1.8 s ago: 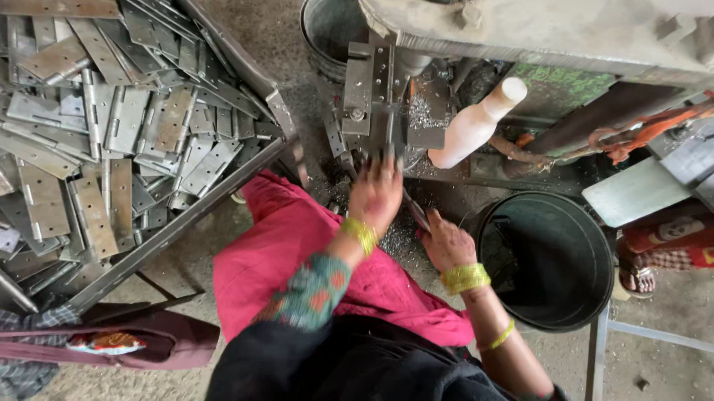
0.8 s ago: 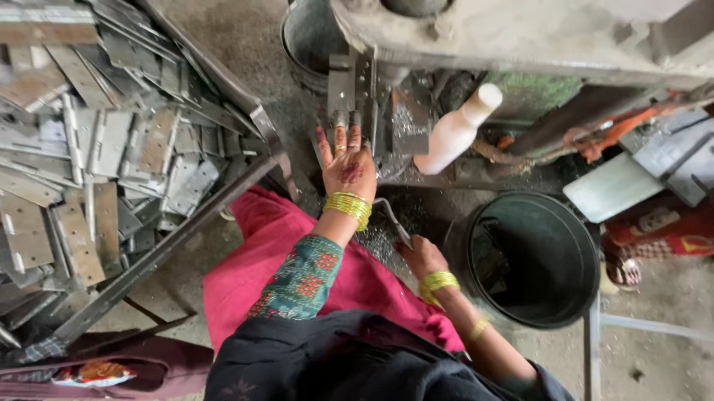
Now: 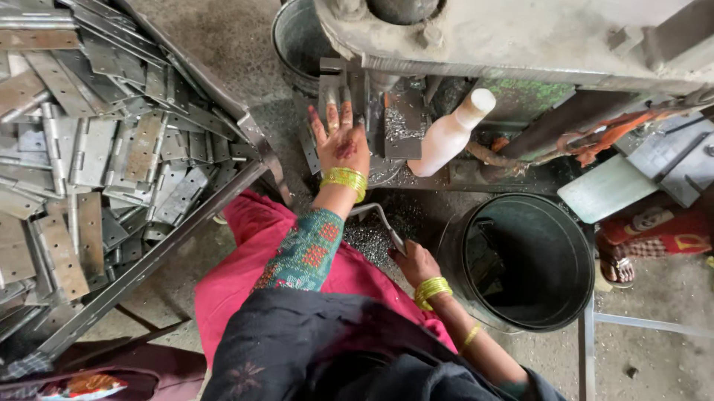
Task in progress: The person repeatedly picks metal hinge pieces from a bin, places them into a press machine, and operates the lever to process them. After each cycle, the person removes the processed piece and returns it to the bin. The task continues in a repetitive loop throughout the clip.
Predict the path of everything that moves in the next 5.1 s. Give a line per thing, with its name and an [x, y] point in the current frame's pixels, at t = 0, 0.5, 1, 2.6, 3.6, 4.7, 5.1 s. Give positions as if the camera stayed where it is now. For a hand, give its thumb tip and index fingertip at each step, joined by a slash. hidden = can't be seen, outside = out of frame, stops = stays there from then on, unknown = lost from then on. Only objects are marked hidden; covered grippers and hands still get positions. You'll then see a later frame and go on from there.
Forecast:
bent metal press lever: [395, 237] [396, 235] [399, 239] [382, 212] [387, 224] [392, 240] [395, 239]
steel hinge: [356, 95] [358, 93] [359, 93] [342, 129] [355, 126] [355, 109] [360, 107]
left hand: [357, 134]/[353, 142] [354, 120]/[350, 120] [357, 120]/[352, 114] [347, 171]/[343, 152] [359, 162]/[352, 152] [358, 148]/[352, 145] [363, 141]/[360, 136]
right hand: [389, 249]/[404, 251] [393, 254]/[406, 257] [397, 249]/[408, 250] [390, 228]/[404, 213] [397, 239]/[406, 221] [392, 254]/[403, 252] [398, 258]/[409, 256]

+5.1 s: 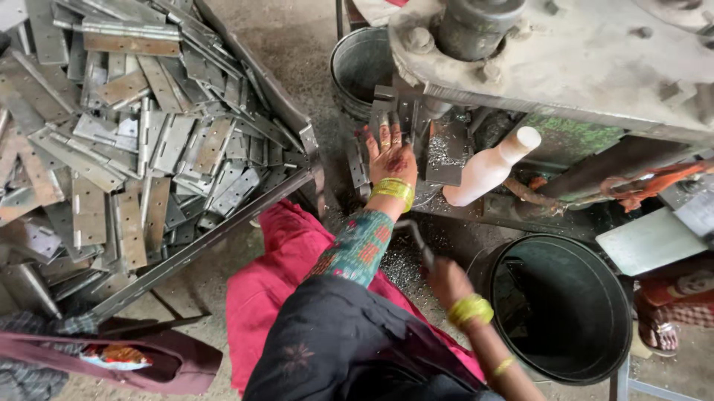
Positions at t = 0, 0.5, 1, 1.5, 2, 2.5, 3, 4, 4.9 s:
bent metal press lever: [425, 252] [421, 259] [430, 253] [430, 247] [423, 246] [428, 236] [423, 241] [420, 252] [425, 261]
steel hinge: [406, 123] [404, 105] hidden hidden hidden hidden hidden hidden hidden
steel hinge: hidden hidden hidden [242, 110] [307, 188] [401, 149] [402, 148] [403, 120] [413, 117]
left hand: [406, 154]/[402, 150] [403, 129]/[398, 118] [268, 169]/[261, 149] [259, 128]/[251, 122] [292, 185]/[294, 171] [403, 211]/[405, 190] [400, 184]/[398, 165] [402, 164]/[398, 152] [408, 138]/[401, 135]
right hand: [426, 271]/[436, 270] [420, 270]/[433, 272] [445, 259]/[456, 246] [451, 254]/[458, 240] [441, 254]/[448, 244] [443, 250]/[448, 239] [430, 262]/[438, 246] [420, 265]/[432, 266] [419, 274]/[434, 279]

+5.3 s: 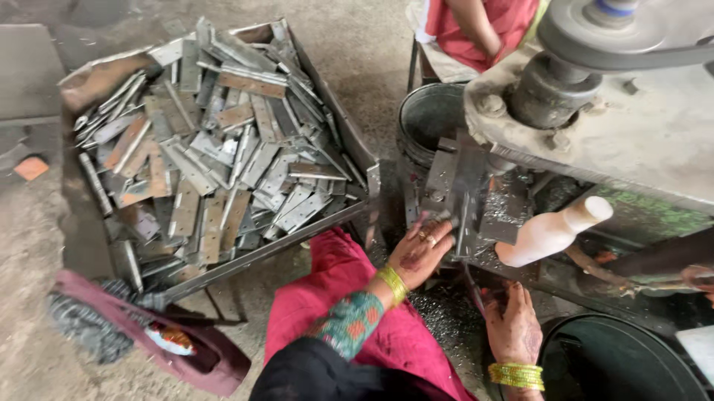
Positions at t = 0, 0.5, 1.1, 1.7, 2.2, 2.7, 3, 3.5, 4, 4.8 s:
bent metal press lever: [473, 292] [477, 291] [470, 273] [466, 282] [461, 292] [460, 295] [461, 294] [469, 287] [472, 283] [454, 272]
steel hinge: [469, 200] [474, 172] [469, 158] [466, 166] [467, 158] [467, 155] [468, 148] hidden hidden hidden
tarnished steel hinge: [317, 172] [317, 172] [317, 172] [317, 172] [317, 172] [317, 172] [317, 172] [317, 172] [301, 146] [334, 206]
left hand: [446, 252]/[452, 236] [474, 221]/[475, 199] [451, 212]/[447, 198] [455, 202]/[453, 194] [453, 201]/[452, 190] [456, 191]/[456, 184] [460, 178]/[456, 170] [344, 203]/[345, 185] [320, 166]/[318, 161] [337, 232]/[329, 218]
right hand: [488, 302]/[500, 289] [492, 300]/[502, 285] [478, 292]/[492, 281] [463, 309]/[477, 312] [458, 309]/[468, 309] [455, 305]/[468, 309] [456, 309]/[469, 313] [485, 300]/[501, 289] [485, 297]/[495, 284] [454, 293]/[463, 276]

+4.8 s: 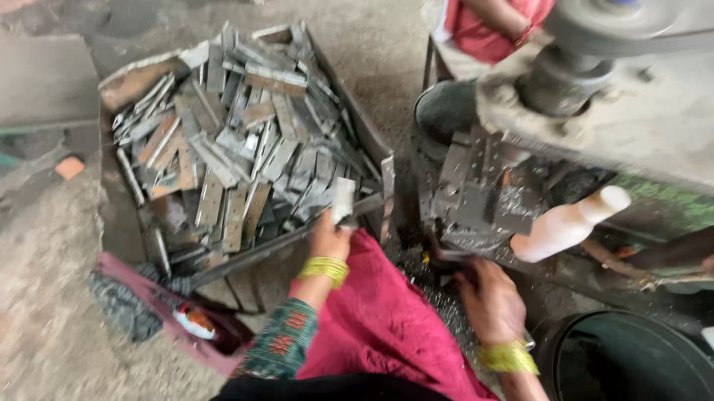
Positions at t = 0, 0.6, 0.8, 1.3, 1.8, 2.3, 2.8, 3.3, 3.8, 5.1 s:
bent metal press lever: [460, 262] [493, 278] [478, 257] [478, 266] [477, 284] [478, 282] [483, 280] [480, 264] [486, 272] [477, 280]
tarnished steel hinge: [343, 202] [444, 235] [456, 223] [472, 178] [477, 162] [478, 160] [481, 148] [474, 173] [480, 166] [470, 169]
left hand: [346, 227]/[339, 214] [426, 256]/[430, 241] [442, 222]/[446, 209] [458, 226]/[458, 216] [460, 207]/[459, 200] [466, 196]/[465, 193] [469, 178]/[465, 179] [458, 212]/[462, 194] [499, 188]/[495, 184] [459, 199]/[458, 189]
right hand: [460, 282]/[468, 265] [447, 281]/[451, 240] [481, 266]/[494, 228] [475, 292]/[490, 274] [474, 300]/[488, 304] [474, 307]/[486, 306] [478, 303]/[492, 309] [494, 272]/[513, 257] [497, 277]/[509, 262] [475, 304]/[488, 305]

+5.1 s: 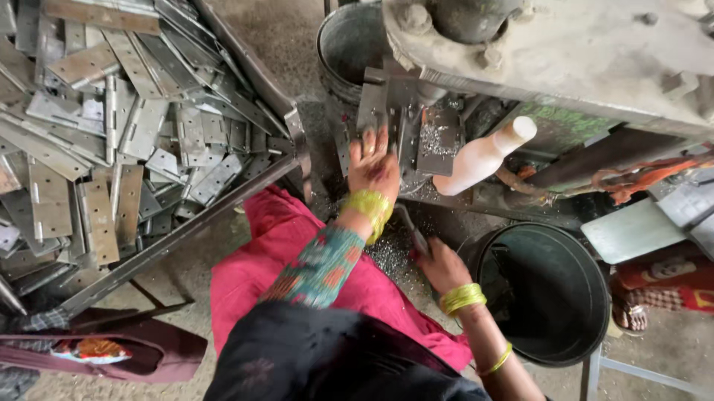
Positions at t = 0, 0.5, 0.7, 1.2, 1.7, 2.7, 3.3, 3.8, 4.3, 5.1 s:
tarnished steel hinge: [396, 125] [398, 114] [405, 106] [398, 88] hidden hidden hidden hidden hidden hidden
steel hinge: [191, 135] [191, 135] [191, 135] [191, 135] [202, 143] [222, 157] [422, 193] [400, 160] [402, 122] [398, 126]
left hand: [388, 158]/[385, 146] [392, 143]/[391, 140] [395, 146]/[394, 137] [393, 129]/[385, 108] [381, 149]/[383, 128] [213, 188]/[211, 175] [407, 223]/[412, 202] [388, 169]/[384, 148] [396, 166]/[394, 155] [369, 136]/[375, 125]
right hand: [416, 259]/[427, 257] [415, 260]/[422, 258] [406, 257]/[420, 256] [412, 258]/[424, 261] [425, 260]/[436, 247] [440, 235]/[442, 223] [417, 247]/[432, 202] [422, 242]/[440, 211] [417, 250]/[432, 223] [414, 255]/[428, 253]

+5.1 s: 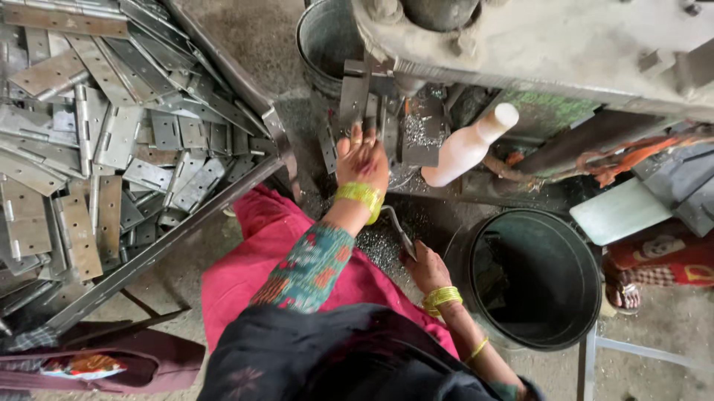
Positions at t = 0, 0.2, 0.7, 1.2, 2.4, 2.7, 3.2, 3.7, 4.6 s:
steel hinge: [377, 120] [378, 136] [383, 124] [381, 121] [388, 94] [383, 146] [386, 111] [383, 104] [388, 98]
left hand: [350, 132]/[356, 121] [345, 161]/[341, 144] [382, 159]/[376, 143] [380, 155]/[376, 139] [383, 124]/[377, 109] [373, 190]/[374, 171] [391, 160]/[390, 146] [379, 155]/[377, 147] [379, 153]/[377, 134]
right hand: [400, 248]/[414, 246] [403, 253]/[418, 241] [401, 257]/[413, 247] [401, 253]/[414, 250] [399, 261]/[412, 258] [419, 229]/[433, 211] [418, 235]/[433, 219] [403, 251]/[416, 248] [402, 251]/[413, 249]

